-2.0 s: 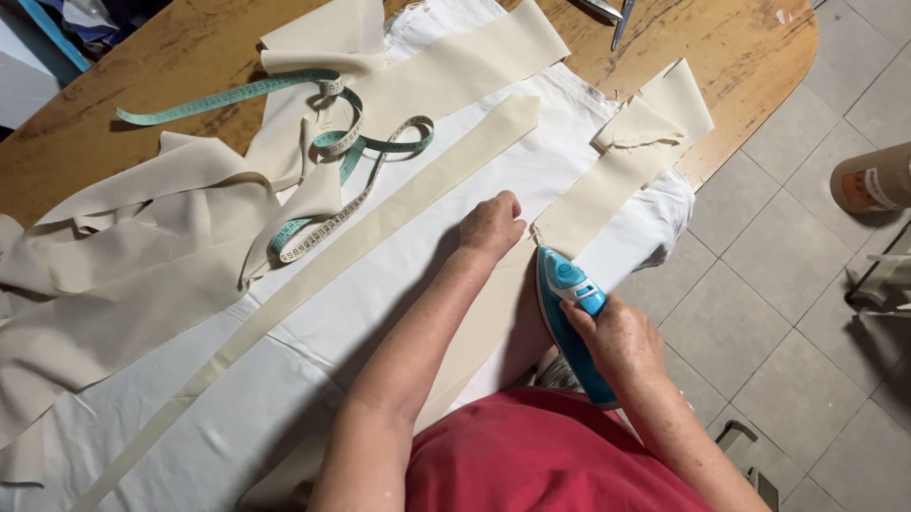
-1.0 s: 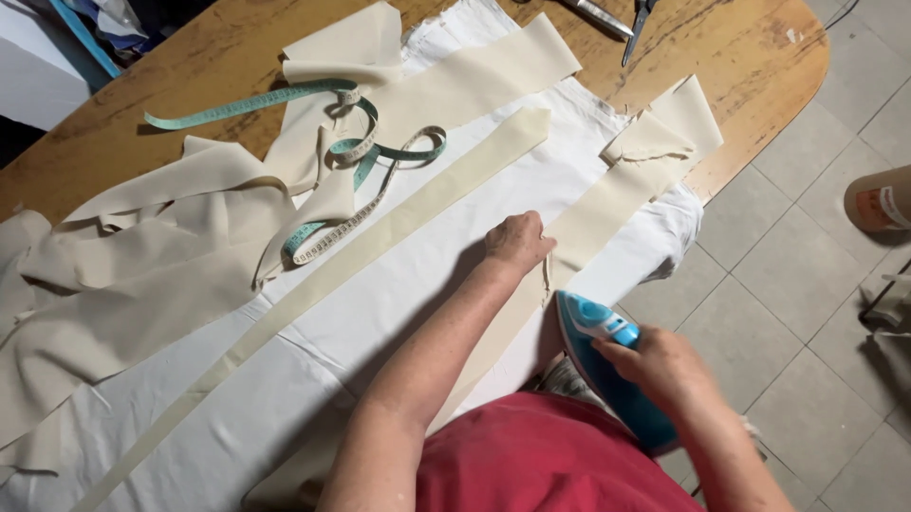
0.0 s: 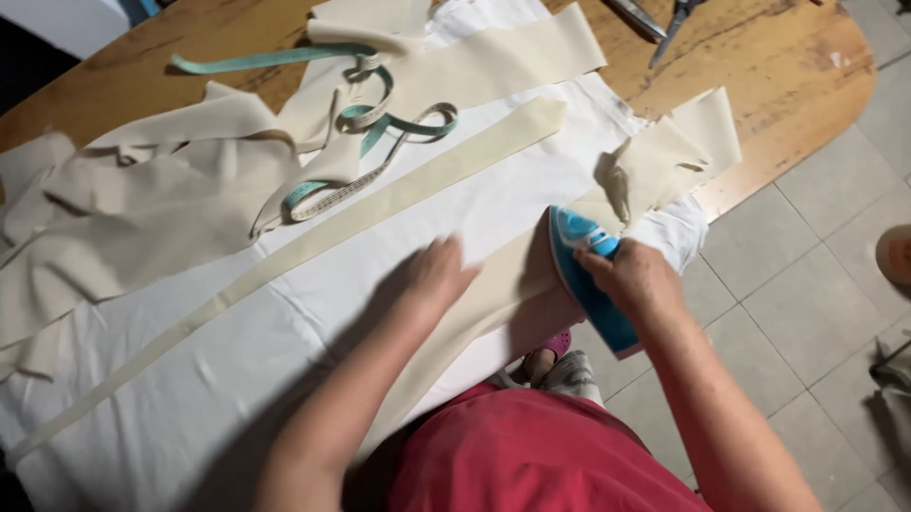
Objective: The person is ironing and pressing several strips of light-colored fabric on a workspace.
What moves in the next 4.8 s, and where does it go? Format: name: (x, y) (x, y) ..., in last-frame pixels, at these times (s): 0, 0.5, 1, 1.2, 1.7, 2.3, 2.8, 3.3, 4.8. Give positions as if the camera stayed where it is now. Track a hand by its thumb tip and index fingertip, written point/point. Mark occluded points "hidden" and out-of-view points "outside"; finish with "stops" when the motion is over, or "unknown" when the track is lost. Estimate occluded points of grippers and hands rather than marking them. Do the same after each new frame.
blue and white steam iron: (591, 273) (559, 255) (463, 325) (424, 348) (584, 293) (647, 369) (605, 304) (548, 273) (367, 415)
wide cream tie-shaped fabric strip with seams: (530, 253) (461, 305) (502, 277) (510, 282) (514, 271) (576, 246) (591, 214) (481, 296) (481, 296)
left hand: (480, 270)/(465, 249) (411, 350)/(396, 342) (282, 420)/(288, 406) (247, 418)/(238, 411) (467, 277)/(461, 258) (552, 249)/(546, 239) (634, 166)/(641, 113) (341, 316)/(322, 298) (270, 440)/(246, 439)
right hand: (577, 259)/(612, 272) (545, 249)/(580, 253) (432, 331)/(479, 323) (403, 374)/(440, 357) (571, 279)/(604, 293) (639, 372)/(664, 377) (592, 302)/(628, 304) (532, 261)/(563, 272) (346, 449)/(379, 403)

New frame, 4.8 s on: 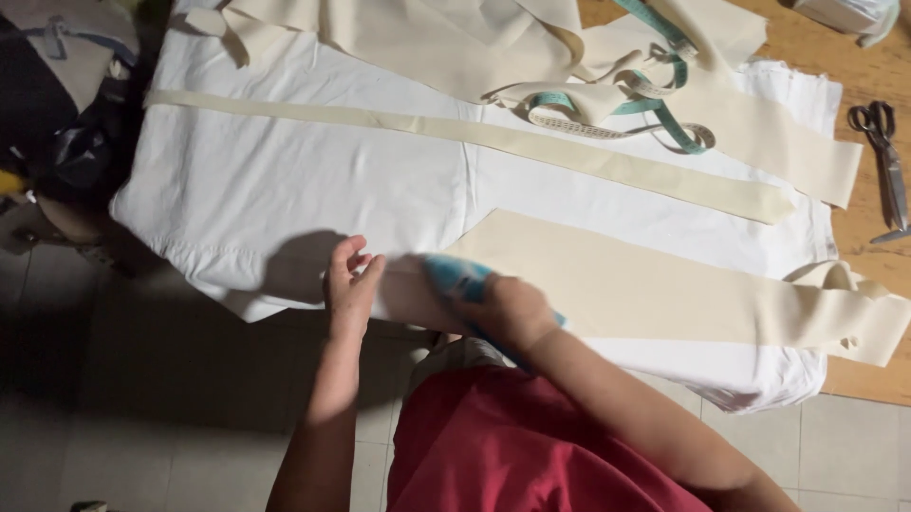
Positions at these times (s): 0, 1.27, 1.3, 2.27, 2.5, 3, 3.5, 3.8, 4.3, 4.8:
blue and white steam iron: (481, 302) (533, 254) (534, 251) (622, 258) (688, 262) (599, 252) (651, 309) (641, 297) (649, 267) (610, 258)
wide cream tie-shaped fabric strip with seams: (683, 302) (698, 296) (699, 297) (650, 280) (575, 273) (625, 285) (579, 292) (513, 262) stops
left hand: (384, 256)/(362, 239) (453, 254)/(445, 256) (455, 251)/(445, 254) (301, 211)/(287, 209) (300, 211)/(288, 210) (268, 207)/(245, 210) (186, 138)/(179, 134) (426, 212)/(437, 198) (447, 278)/(466, 240) (449, 281)/(463, 244)
right hand: (452, 311)/(491, 301) (504, 242)/(538, 249) (503, 235)/(537, 242) (593, 244)/(616, 268) (675, 243)/(686, 280) (573, 256)/(596, 279) (635, 317)/(647, 344) (628, 299)/(636, 336) (632, 248)/(661, 281) (591, 269)/(626, 266)

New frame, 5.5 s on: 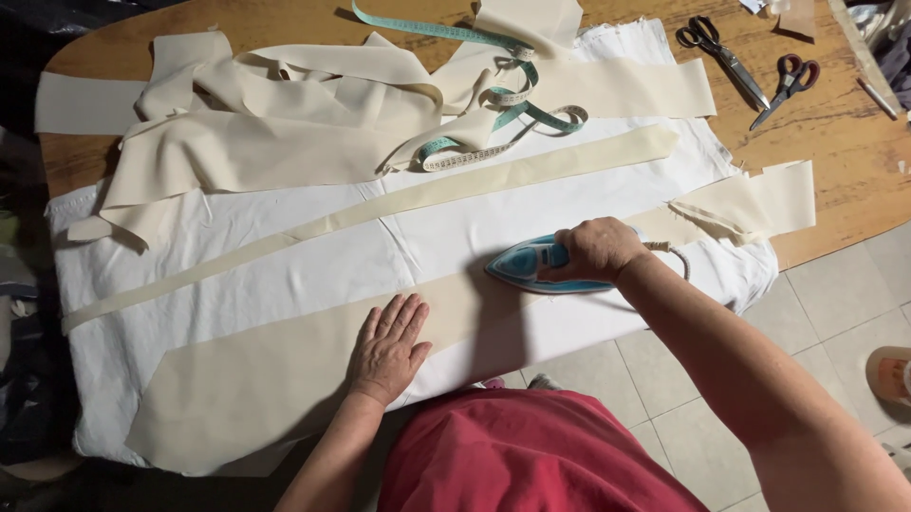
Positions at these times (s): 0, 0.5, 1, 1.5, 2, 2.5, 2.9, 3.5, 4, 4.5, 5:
blue and white steam iron: (551, 265) (554, 257) (595, 242) (776, 296) outside outside (887, 176) stops
wide cream tie-shaped fabric strip with seams: (470, 296) (470, 296) (470, 296) (470, 296) (470, 296) (470, 296) (470, 296) (562, 262) (522, 278) (453, 280) (458, 284)
left hand: (429, 344)/(425, 306) (436, 331)/(429, 300) (462, 314)/(463, 302) (480, 339)/(480, 324) (538, 313)/(542, 313) (546, 303)/(544, 310) (549, 308)/(546, 299) (571, 313)/(548, 282) (456, 312)/(451, 307) (391, 296)/(383, 283) (619, 291)/(620, 245)
right hand: (541, 277)/(567, 253) (536, 266)/(568, 250) (577, 223)/(617, 234) (780, 263)/(805, 288) outside (874, 199)/(898, 189) (753, 240)/(773, 222) (836, 146)/(836, 143) (797, 197)/(790, 186) (686, 202)/(676, 193) (716, 253)/(719, 240)

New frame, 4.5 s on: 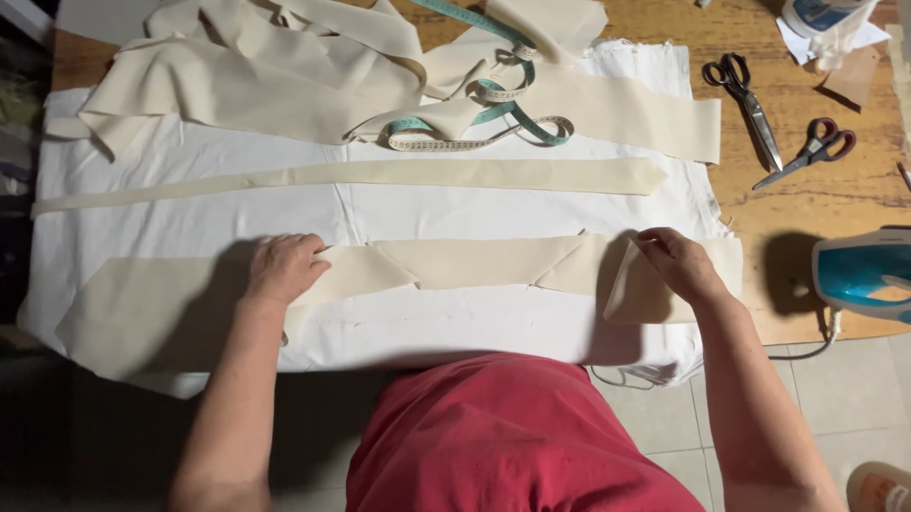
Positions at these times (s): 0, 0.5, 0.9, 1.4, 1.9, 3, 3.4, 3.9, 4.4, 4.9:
blue and white steam iron: (868, 274) (868, 274) (868, 274) (853, 277) (805, 301) (566, 277) (559, 323) (533, 293) (361, 304) (343, 270)
wide cream tie-shaped fabric strip with seams: (406, 265) (401, 269) (405, 271) (409, 267) (409, 267) (409, 267) (409, 267) (409, 267) (361, 270) (354, 272)
left hand: (325, 263)/(321, 247) (548, 319)/(565, 273) (551, 323)/(569, 275) (392, 322)/(394, 313) (439, 319)/(417, 276) (382, 293)/(371, 262) (391, 297)/(376, 267) (354, 291)/(346, 265) (310, 281)/(302, 249) (306, 276)/(313, 261)
right hand: (646, 247)/(643, 235) (667, 310)/(676, 296) (779, 296)/(808, 303) (868, 296)/(891, 306) (754, 289)/(785, 291) (541, 263)/(581, 279) (553, 296)/(559, 319) (521, 256)/(534, 299) (343, 295)/(361, 319) (329, 247)/(328, 281)

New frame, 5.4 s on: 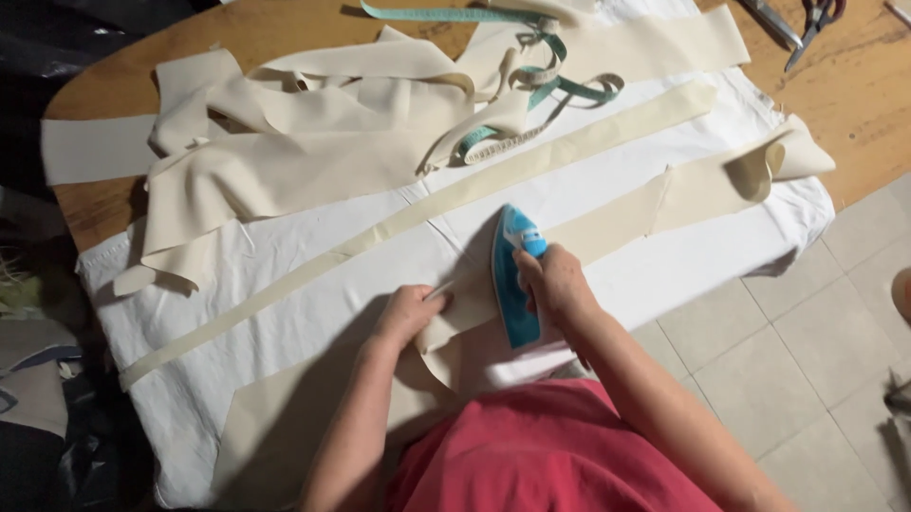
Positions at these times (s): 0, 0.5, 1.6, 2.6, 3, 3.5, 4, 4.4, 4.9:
blue and white steam iron: (518, 276) (554, 297) (547, 314) (579, 358) (533, 345) (622, 370) (678, 319) (696, 253) (791, 200)
wide cream tie-shaped fabric strip with seams: (474, 292) (484, 292) (469, 295) (501, 280) (474, 296) (490, 294) (400, 355) (497, 292) (537, 270)
left hand: (444, 303)/(443, 310) (443, 306)/(438, 309) (443, 309)/(438, 312) (448, 322)/(442, 309) (450, 324)/(442, 309) (442, 338)/(432, 325) (302, 419)/(297, 400) (488, 295)/(472, 270) (532, 277)/(510, 273)
right hand: (511, 254)/(522, 286) (550, 286)/(583, 277) (536, 290)/(556, 269) (566, 328)/(585, 326) (526, 307)/(544, 323) (560, 325)/(583, 328) (597, 301)/(616, 318) (637, 237)/(654, 252) (718, 186)/(724, 213)

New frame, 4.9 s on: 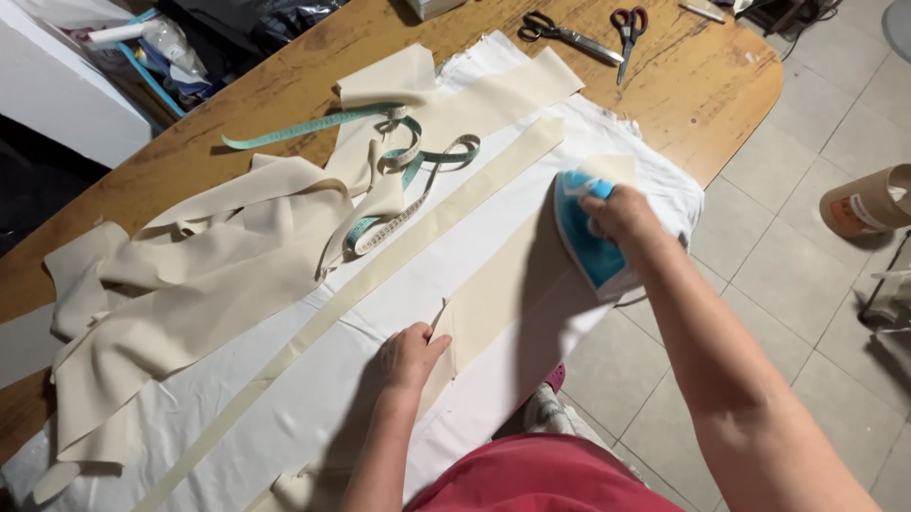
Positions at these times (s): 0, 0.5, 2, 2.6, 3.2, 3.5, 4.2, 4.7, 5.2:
blue and white steam iron: (594, 232) (600, 230) (721, 190) (719, 30) (718, 75) (718, 75) (718, 75) (718, 75) hidden
wide cream tie-shaped fabric strip with seams: (463, 327) (466, 325) (430, 365) (438, 362) (489, 408) outside (386, 262) (375, 347) (431, 396)
left hand: (451, 341)/(433, 342) (450, 343)/(439, 342) (422, 397)/(392, 382) (435, 399)/(423, 394) (566, 186)/(531, 179) outside unknown
right hand: (577, 211)/(595, 230) (582, 211)/(601, 223) (693, 170)/(719, 178) (709, 78)/(724, 54) (591, 304)/(554, 248) (523, 318)/(490, 274) (458, 295)/(441, 295) (713, 137)/(693, 139) (635, 236)/(608, 225)

